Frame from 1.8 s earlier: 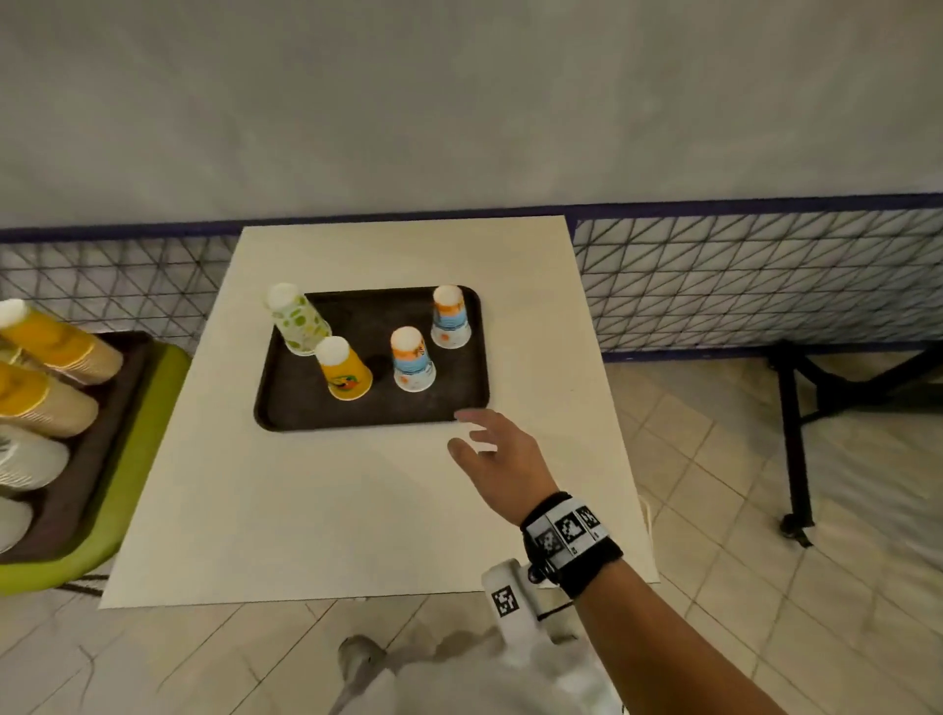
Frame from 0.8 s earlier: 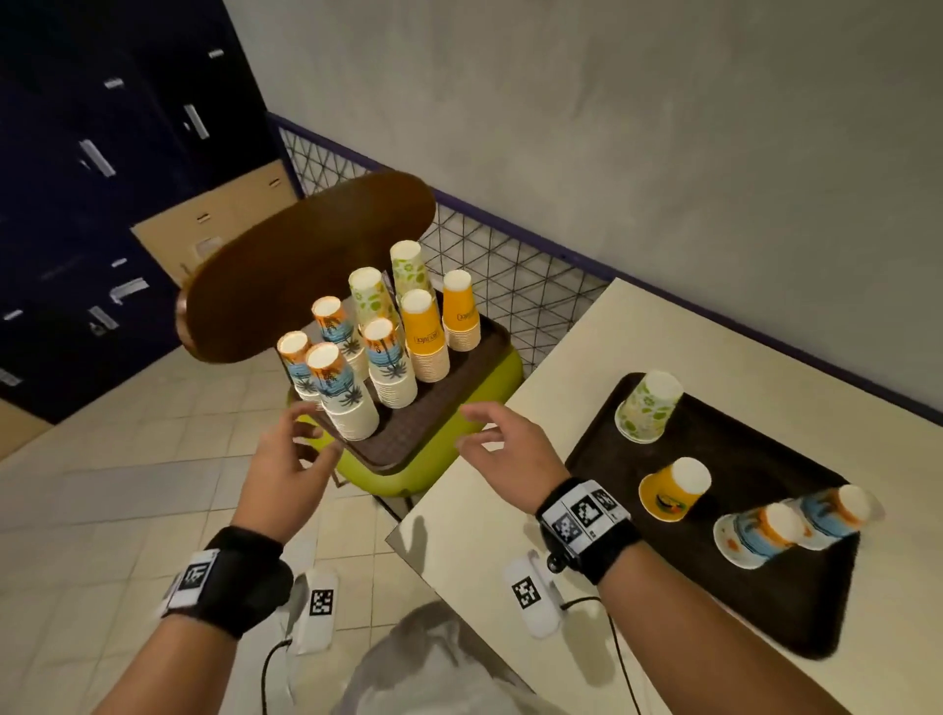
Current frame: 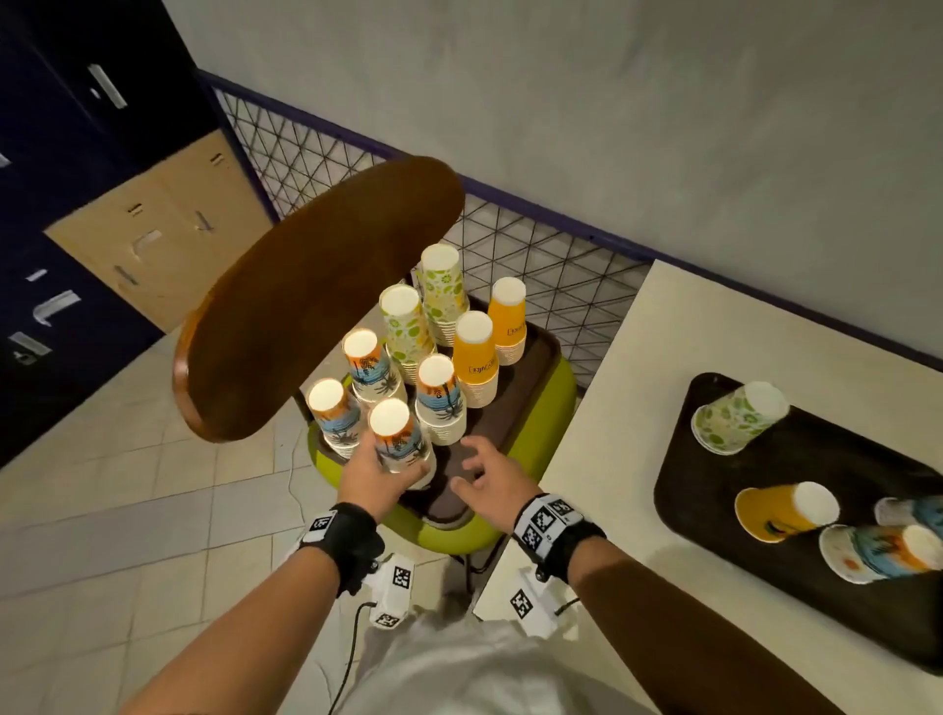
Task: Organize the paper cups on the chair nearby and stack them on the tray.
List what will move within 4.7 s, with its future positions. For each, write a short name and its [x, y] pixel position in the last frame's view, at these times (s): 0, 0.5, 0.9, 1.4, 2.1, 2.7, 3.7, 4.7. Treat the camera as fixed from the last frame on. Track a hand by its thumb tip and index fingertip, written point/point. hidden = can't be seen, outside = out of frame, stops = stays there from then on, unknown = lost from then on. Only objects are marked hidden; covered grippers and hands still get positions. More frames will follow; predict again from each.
stack of palm-print paper cups: [401, 442] [410, 437] [415, 450] [453, 437] [505, 410] [515, 412] [748, 450] outside
stack of palm-print paper cups: [439, 398] [439, 398] [439, 398] [439, 398] [439, 398] [448, 404] [608, 443] [934, 539]
left hand: [430, 468]/[397, 429] [436, 471]/[407, 431] [443, 496]/[426, 449] [452, 502]/[461, 435] [452, 439]/[407, 396] [466, 436]/[437, 397] [649, 509]/[635, 449] outside
right hand: [448, 480]/[460, 439] [450, 486]/[465, 451] [419, 510]/[441, 426] [433, 494]/[462, 422] [477, 459]/[506, 408] [486, 459]/[516, 408] [692, 491]/[760, 445] outside

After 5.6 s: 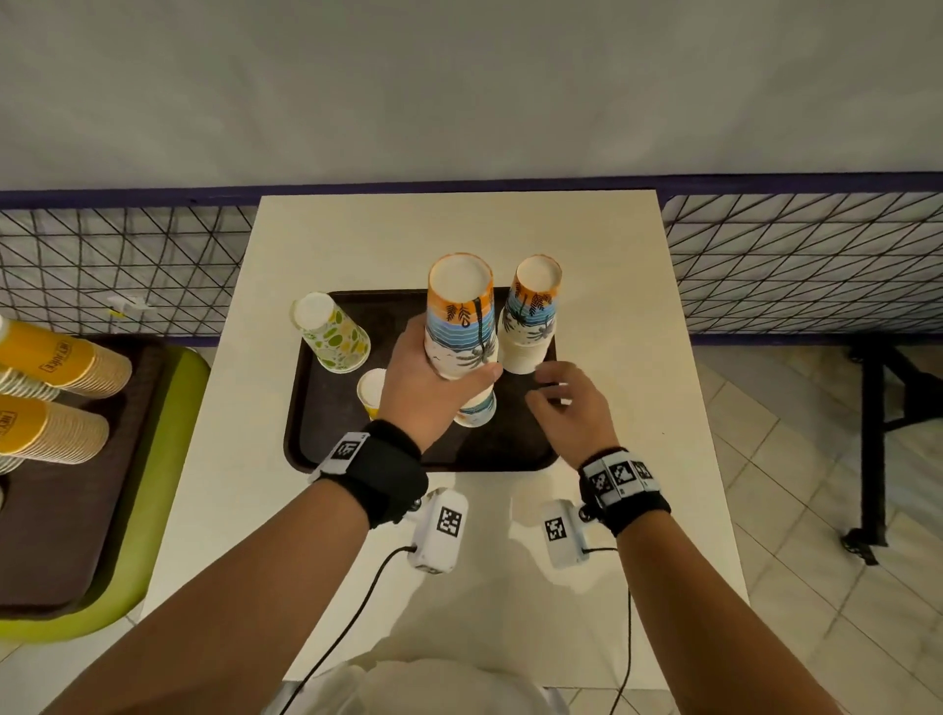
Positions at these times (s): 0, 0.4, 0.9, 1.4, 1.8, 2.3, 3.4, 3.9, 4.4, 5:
stack of palm-print paper cups: [461, 324] [462, 373] [478, 393] stops
left hand: [499, 371]/[459, 322] [492, 409]/[456, 365] [409, 505]/[409, 462] outside unknown
right hand: [533, 394]/[540, 371] [490, 429]/[491, 387] [460, 494]/[460, 487] [114, 562]/[121, 525] unknown

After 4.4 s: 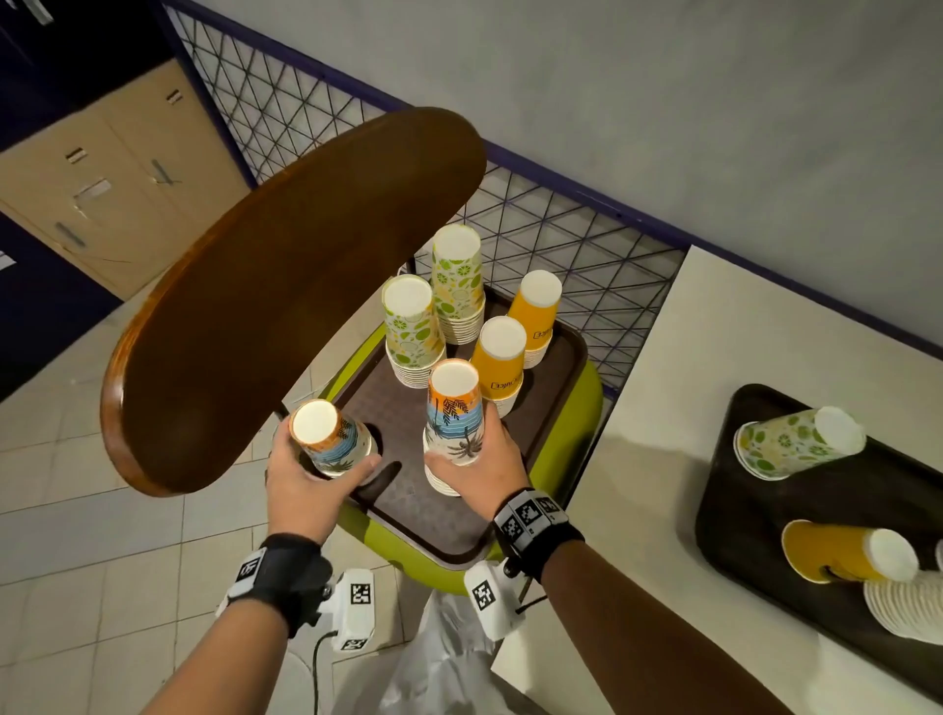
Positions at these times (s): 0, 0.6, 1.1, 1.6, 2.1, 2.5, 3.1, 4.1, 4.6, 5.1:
stack of palm-print paper cups: [454, 423] [464, 425] [587, 463] outside outside outside outside stops
stack of palm-print paper cups: [330, 438] [364, 426] [451, 467] outside outside outside outside stops
left hand: [375, 462]/[317, 417] [391, 449]/[350, 405] [490, 501]/[462, 446] outside outside outside outside [536, 377]/[482, 298] [522, 361]/[512, 314] [499, 325]/[494, 295]
right hand: [422, 460]/[461, 402] [434, 459]/[476, 402] [545, 505]/[600, 441] outside outside outside outside [516, 439]/[549, 372] [469, 395]/[512, 343] [477, 406]/[511, 350]

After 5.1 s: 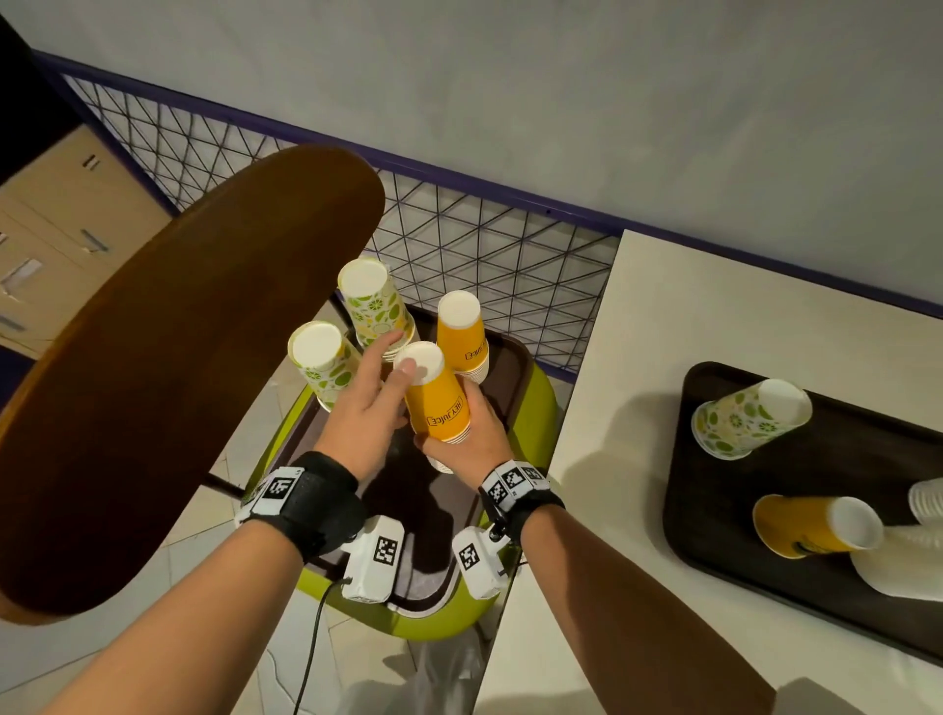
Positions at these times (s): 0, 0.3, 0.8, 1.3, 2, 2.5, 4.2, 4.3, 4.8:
stack of yellow paper cups: [435, 401] [495, 418] [550, 427] [557, 432] [668, 442] [910, 477] hidden hidden [891, 505]
stack of yellow paper cups: [463, 335] [463, 335] [463, 358] [444, 422] [495, 430] [674, 437] [839, 544] [839, 544] hidden
left hand: [406, 361]/[402, 329] [450, 360]/[418, 311] [491, 372]/[454, 336] [479, 442]/[438, 387] [548, 482]/[499, 408] [774, 526]/[726, 427] unknown
right hand: [412, 443]/[441, 377] [466, 457]/[502, 409] [529, 470]/[568, 422] [534, 474]/[576, 422] [641, 493]/[703, 444] [899, 516]/outside unknown

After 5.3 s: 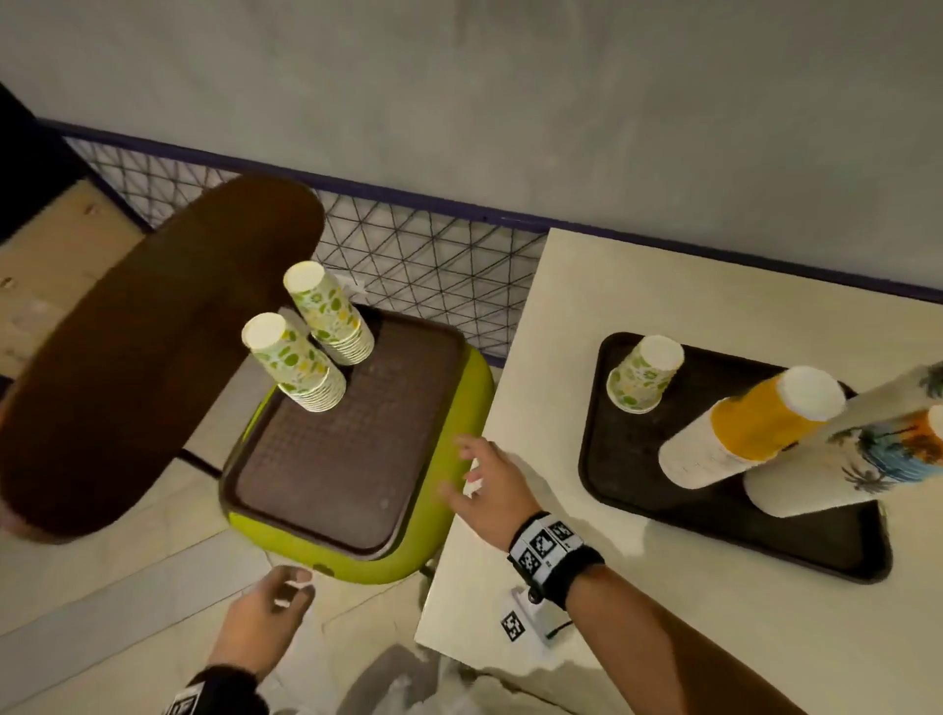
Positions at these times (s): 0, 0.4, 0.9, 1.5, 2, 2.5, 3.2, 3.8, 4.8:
stack of green citrus-print paper cups: [293, 361] [293, 361] [299, 360] [292, 386] [295, 382] [338, 344] [532, 298] [559, 299] [649, 310]
stack of green citrus-print paper cups: [329, 313] [329, 313] [323, 305] [320, 313] [336, 324] [408, 320] [695, 293] [668, 344] [714, 334]

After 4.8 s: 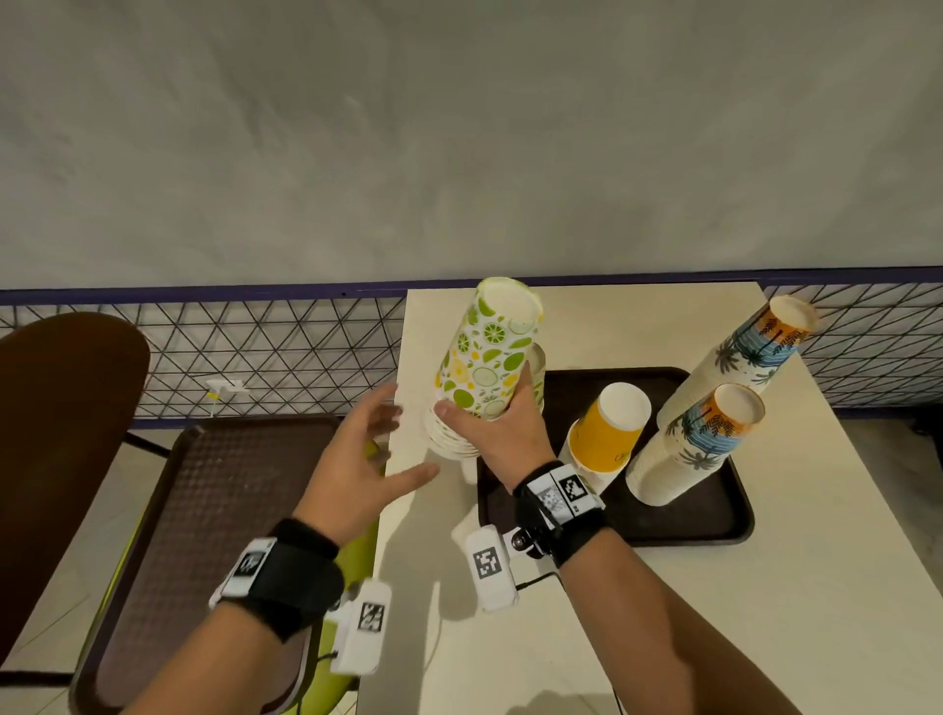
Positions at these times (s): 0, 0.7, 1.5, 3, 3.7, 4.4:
stack of green citrus-print paper cups: [483, 366] [508, 371] [544, 378] stops

